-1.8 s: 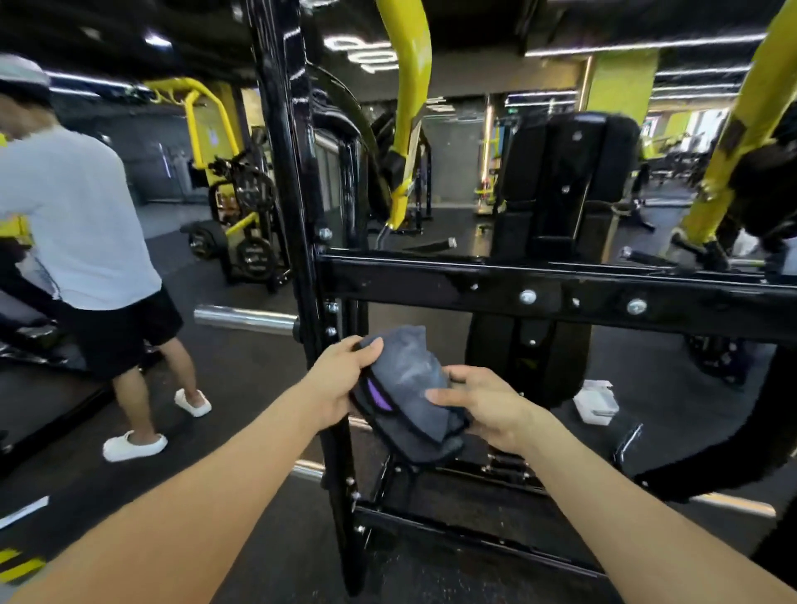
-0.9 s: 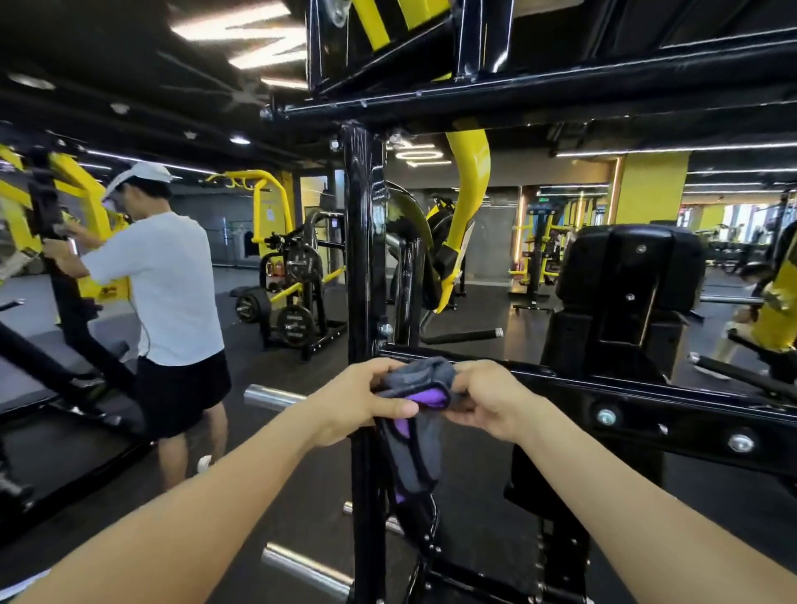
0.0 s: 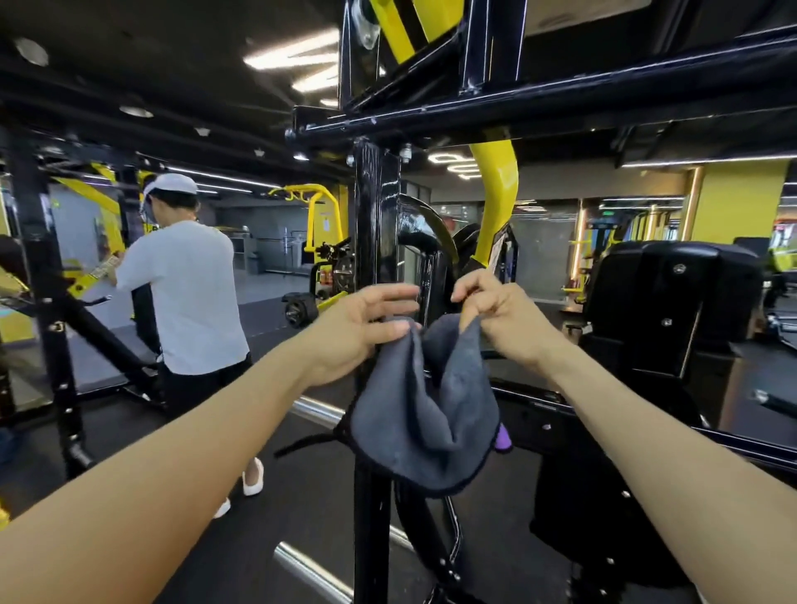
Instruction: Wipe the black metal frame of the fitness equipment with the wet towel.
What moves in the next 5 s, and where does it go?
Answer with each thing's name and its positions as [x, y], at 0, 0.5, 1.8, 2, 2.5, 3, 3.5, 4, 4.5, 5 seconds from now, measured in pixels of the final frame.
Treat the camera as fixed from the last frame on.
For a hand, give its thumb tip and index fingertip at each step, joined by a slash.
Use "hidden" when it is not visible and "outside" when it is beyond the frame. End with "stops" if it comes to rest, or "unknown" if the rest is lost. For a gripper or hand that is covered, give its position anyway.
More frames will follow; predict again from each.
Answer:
gray and purple towel: [423, 408] [404, 372] [391, 314] [389, 306] [380, 225] [381, 216] [371, 302] [369, 335] [359, 398] [385, 508]
left hand: [406, 331]/[421, 294] [401, 316]/[407, 310] [382, 281]/[385, 289] [382, 272]/[384, 276] [365, 226]/[374, 221] [353, 274]/[347, 258] [358, 324]/[355, 309] [346, 351]/[350, 339] [330, 377]/[338, 369] [331, 466]/[338, 461]
right hand: [461, 332]/[462, 340] [427, 370]/[438, 379] [405, 292]/[391, 294] [400, 280]/[412, 264] [383, 237]/[390, 211] [379, 223]/[397, 203] [383, 297]/[388, 291] [376, 326]/[379, 319] [359, 394]/[354, 388] [385, 485]/[386, 484]

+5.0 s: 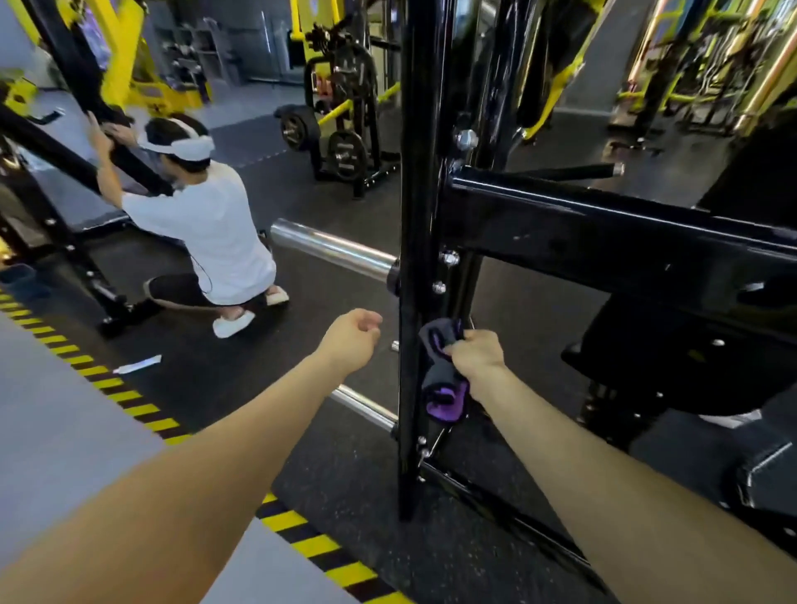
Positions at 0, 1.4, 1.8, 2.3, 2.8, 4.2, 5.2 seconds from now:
gray and purple towel: [442, 370] [413, 436] [416, 357] [416, 394] [421, 373] [415, 425] [368, 297]
left hand: [373, 327]/[380, 319] [388, 406]/[391, 391] [390, 360]/[398, 351] [392, 365]/[400, 348] [390, 372]/[401, 353] [392, 424]/[394, 405] [342, 251]/[372, 275]
right hand: [441, 346]/[441, 343] [421, 423]/[420, 420] [428, 345]/[428, 340] [424, 385]/[432, 374] [424, 372]/[435, 346] [423, 417]/[421, 408] [364, 277]/[361, 233]

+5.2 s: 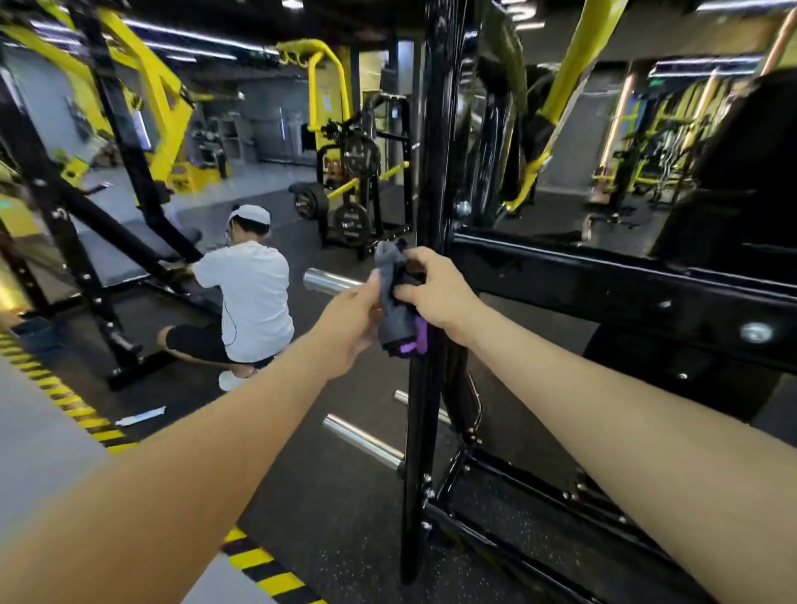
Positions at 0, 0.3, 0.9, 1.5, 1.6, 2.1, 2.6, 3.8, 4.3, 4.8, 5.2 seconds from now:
gray and purple towel: [398, 305] [349, 219] [363, 161] [415, 71] [426, 52] outside outside [416, 63] [423, 110] [423, 137] [424, 142]
left hand: [382, 272]/[402, 288] [321, 182]/[337, 190] [357, 123]/[366, 126] [414, 10]/[404, 27] outside/[430, 12] outside outside [402, 86]/[429, 44] [413, 132]/[430, 105] [413, 154]/[431, 131] [414, 161]/[427, 151]
right hand: [396, 290]/[394, 262] [341, 202]/[338, 175] [349, 143]/[351, 129] outside [430, 7]/outside [442, 3]/outside [437, 5]/outside [435, 82]/[444, 26] [437, 108]/[458, 67] [437, 126]/[449, 107] [435, 124]/[447, 104]

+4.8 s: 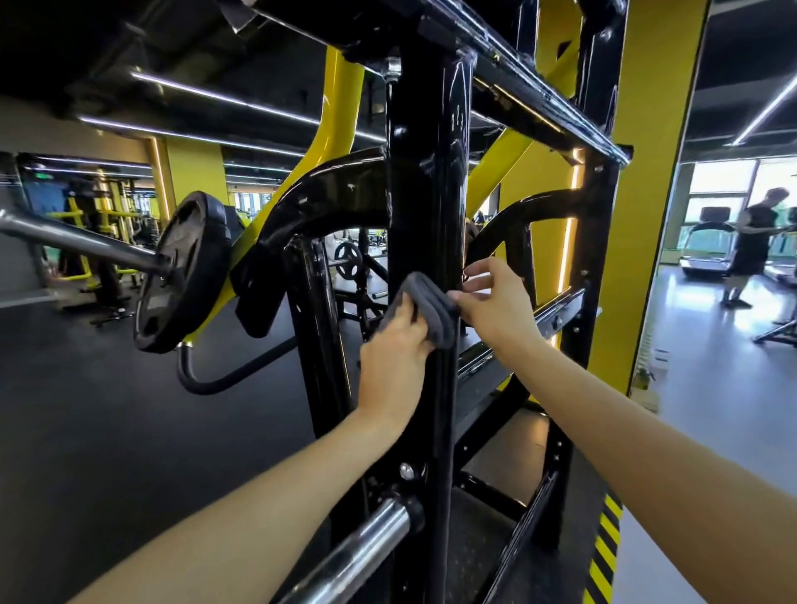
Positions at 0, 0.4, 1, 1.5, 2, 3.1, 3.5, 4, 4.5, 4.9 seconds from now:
gray and purple towel: [426, 308] [422, 313] [399, 309] [391, 346] [410, 426] [421, 407] [447, 363] [424, 389] [426, 436] [424, 445]
left hand: [431, 331]/[435, 299] [424, 338]/[432, 321] [401, 326]/[408, 324] [386, 338]/[385, 353] [411, 413]/[411, 433] [406, 384]/[416, 377] [353, 420]/[362, 399] [361, 538]/[371, 487] [361, 571]/[377, 513] [364, 565]/[379, 510]
right hand: [449, 293]/[463, 273] [447, 291]/[461, 271] [447, 296]/[462, 279] [448, 297]/[462, 282] [443, 368]/[455, 352] [419, 396]/[409, 352] [391, 372]/[390, 362] [399, 439]/[386, 415] [410, 470]/[386, 434] [413, 477]/[387, 439]

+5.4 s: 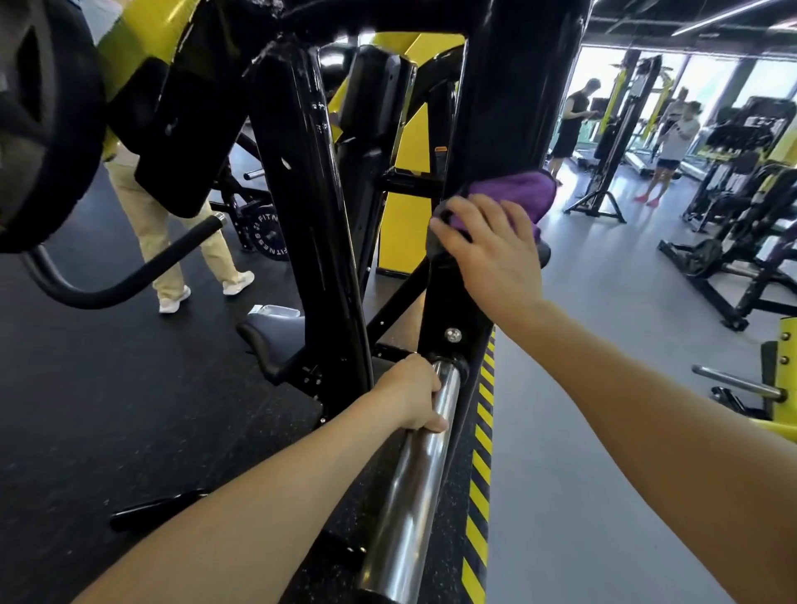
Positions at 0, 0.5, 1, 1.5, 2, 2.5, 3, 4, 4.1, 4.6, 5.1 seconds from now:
gray and purple towel: [498, 209] [472, 315] [495, 370] [492, 375] [484, 396] outside [347, 571] [427, 420] [430, 427] [431, 442] [431, 443]
left hand: [450, 420]/[428, 392] [448, 421]/[433, 378] [448, 420]/[434, 377] [446, 421]/[433, 378] [444, 412]/[440, 376] [379, 432]/[389, 400] [344, 425]/[366, 404] [405, 392]/[424, 387] [404, 393]/[424, 389] [402, 394]/[422, 387] [402, 412]/[420, 415]
right hand: [463, 248]/[442, 220] [457, 343]/[430, 326] [503, 407]/[491, 355] [498, 388]/[489, 346] [491, 393]/[485, 359] [465, 573]/[460, 536] [357, 572]/[372, 541] [403, 419]/[429, 413] [406, 433]/[434, 432] [418, 447]/[440, 446] [413, 447]/[433, 441]

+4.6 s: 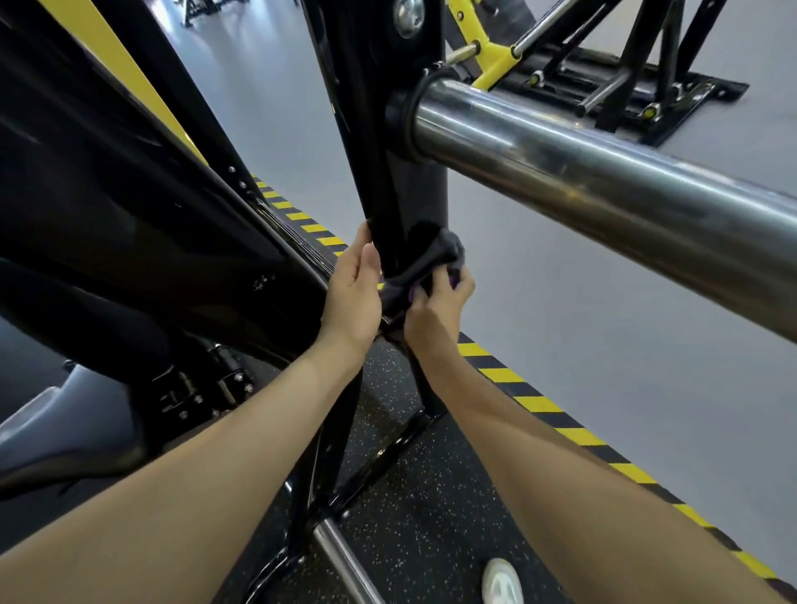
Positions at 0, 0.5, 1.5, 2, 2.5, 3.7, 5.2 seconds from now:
gray and purple towel: [426, 268] [430, 268] [433, 334] [435, 334] [429, 301] [399, 372] [404, 354]
left hand: [369, 246]/[376, 215] [380, 272]/[395, 256] [395, 325]/[392, 306] [394, 334]/[400, 316] [388, 322]/[397, 303] [372, 390]/[401, 375] [389, 378]/[401, 363]
right hand: [424, 287]/[436, 261] [420, 292]/[427, 265] [421, 357]/[421, 349] [424, 357]/[433, 340] [409, 325]/[425, 299] [410, 377]/[400, 344] [408, 365]/[399, 355]

